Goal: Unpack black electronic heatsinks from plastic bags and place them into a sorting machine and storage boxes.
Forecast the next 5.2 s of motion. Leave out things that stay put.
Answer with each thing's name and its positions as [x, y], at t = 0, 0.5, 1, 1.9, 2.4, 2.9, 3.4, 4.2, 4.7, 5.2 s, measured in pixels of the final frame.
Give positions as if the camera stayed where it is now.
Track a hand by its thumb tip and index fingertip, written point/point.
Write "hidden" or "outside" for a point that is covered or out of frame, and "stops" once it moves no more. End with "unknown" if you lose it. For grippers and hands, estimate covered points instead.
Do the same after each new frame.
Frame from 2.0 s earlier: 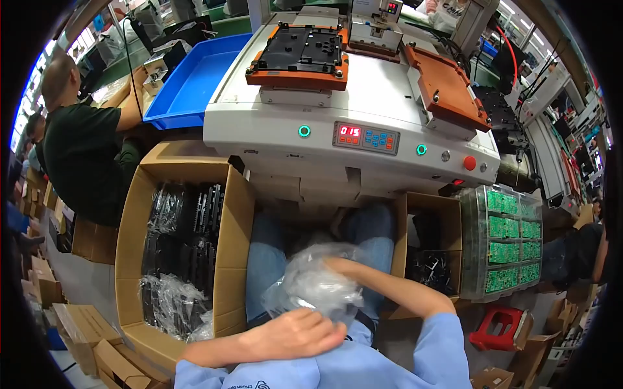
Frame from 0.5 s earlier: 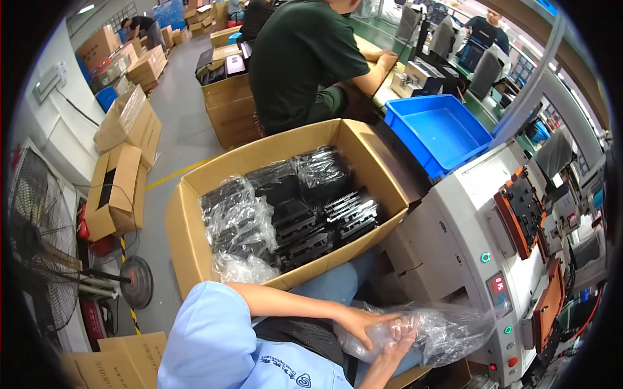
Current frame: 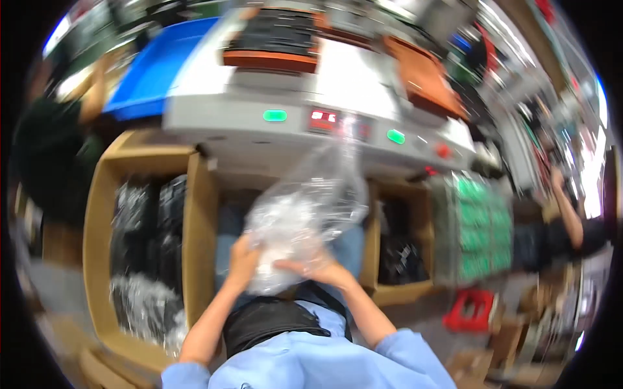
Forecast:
crumpled clear plastic bag: [297, 224] [320, 247] [321, 225] [129, 306] [198, 321] [170, 308] stops
left hand: [265, 248]/[266, 241] [250, 259]/[248, 249] [277, 283]/[272, 278] [192, 294]/[182, 275] [201, 338]/[204, 339] [165, 261]/[158, 253] [158, 260]/[152, 254] [120, 255]/[116, 260] [142, 254]/[136, 245] [129, 229]/[134, 217]
right hand: [280, 261]/[285, 236] [313, 271]/[307, 258] [317, 232]/[310, 217] [191, 297]/[178, 289] [296, 259]/[292, 256] [294, 263]/[293, 258] [284, 268]/[284, 264] [359, 232]/[354, 226] [382, 224]/[400, 209] [405, 212]/[413, 208]

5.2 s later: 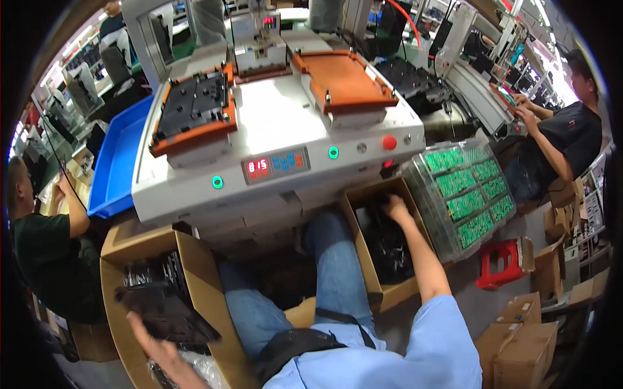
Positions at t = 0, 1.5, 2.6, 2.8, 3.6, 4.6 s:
black ribbed heatsink panel: [167, 313] [233, 284] [251, 270] [260, 270] [294, 250] [261, 274]
left hand: [141, 320]/[142, 309] [265, 294]/[273, 298] [281, 292]/[283, 299] [285, 293]/[286, 303] [239, 275]/[263, 281] [261, 288]/[261, 281]
right hand: [384, 206]/[390, 198] [419, 246]/[424, 245] [255, 304]/[248, 296] [253, 303]/[244, 281] [301, 234]/[313, 229] [363, 219]/[372, 205]

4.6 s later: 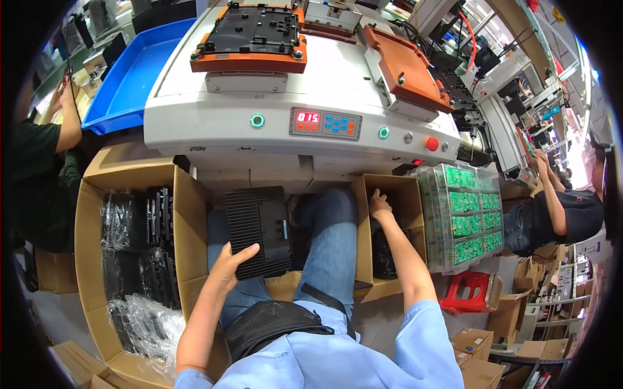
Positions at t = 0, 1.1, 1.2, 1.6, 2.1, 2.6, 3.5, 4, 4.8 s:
black ribbed heatsink panel: [259, 231] [263, 236] [265, 236] [258, 254] [432, 97] [419, 52] [409, 64] [405, 31] [405, 31]
left hand: [256, 247]/[255, 239] [260, 246]/[268, 238] [260, 245]/[269, 237] [225, 226]/[258, 233] [223, 228]/[267, 248] [229, 226]/[259, 227] [232, 233]/[250, 226] [238, 232]/[253, 229] [240, 233]/[254, 228]
right hand: [364, 204]/[376, 193] [275, 235]/[282, 206] [277, 235]/[282, 208] [300, 278]/[279, 253] [448, 124]/[440, 123] [436, 54]/[436, 62] [411, 48]/[419, 56] [438, 72]/[444, 85] [388, 146]/[403, 122]

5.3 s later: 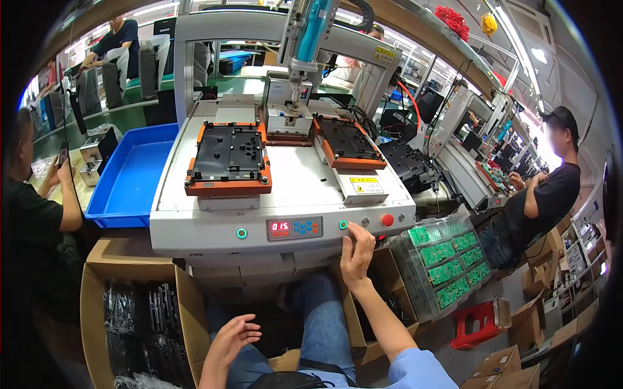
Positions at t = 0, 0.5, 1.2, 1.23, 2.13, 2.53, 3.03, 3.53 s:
right hand: [345, 238]/[350, 226] [337, 242]/[348, 226] [325, 212]/[328, 200] [314, 204]/[317, 191] [265, 118]/[274, 123] [261, 150]/[268, 167] [239, 152]/[262, 143] [250, 134]/[258, 133]

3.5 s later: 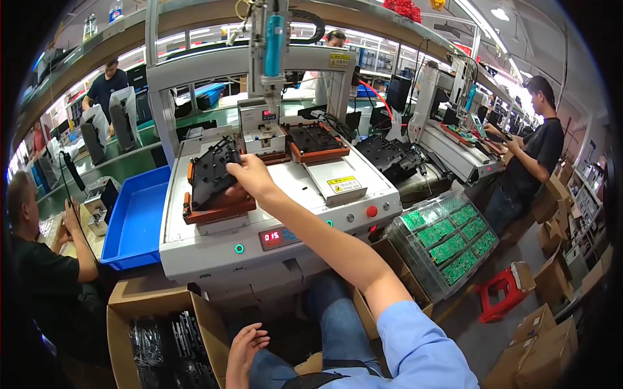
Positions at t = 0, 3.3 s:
right hand: [230, 164]/[238, 162] [335, 310]/[331, 307]

